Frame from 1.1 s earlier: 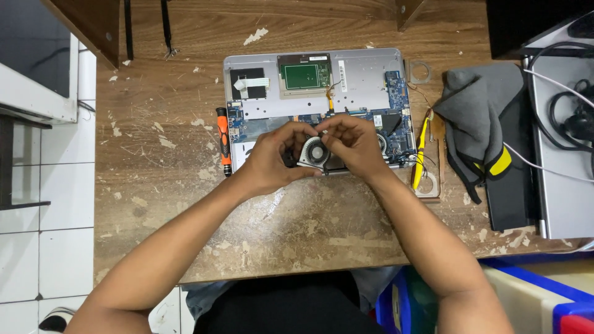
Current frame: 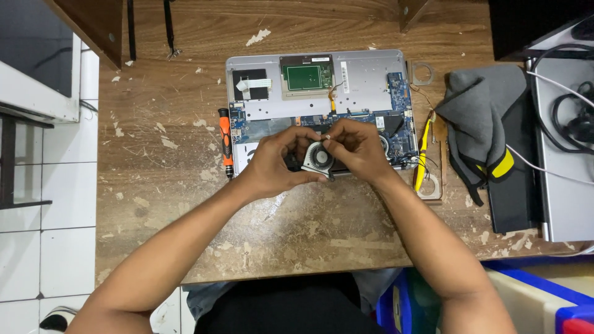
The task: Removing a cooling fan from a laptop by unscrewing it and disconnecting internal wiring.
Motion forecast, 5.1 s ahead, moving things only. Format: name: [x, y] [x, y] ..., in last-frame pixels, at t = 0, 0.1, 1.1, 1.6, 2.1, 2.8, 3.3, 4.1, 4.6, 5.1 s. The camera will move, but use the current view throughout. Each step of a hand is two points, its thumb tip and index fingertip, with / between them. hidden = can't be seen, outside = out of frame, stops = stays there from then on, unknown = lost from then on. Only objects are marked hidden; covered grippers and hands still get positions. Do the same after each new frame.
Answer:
left hand: [323, 180]/[315, 139] [322, 181]/[316, 140] [316, 187]/[320, 140] [318, 183]/[320, 138] [324, 175]/[321, 129] [325, 177]/[318, 136] [327, 181]/[318, 142] [324, 176]/[315, 135] [324, 173]/[311, 131] [323, 173]/[309, 129]
right hand: [325, 142]/[325, 142] [325, 143]/[328, 144] [318, 154]/[329, 152] [319, 151]/[331, 149] [319, 142]/[328, 135] [319, 141]/[327, 136] [322, 136]/[326, 139] stops

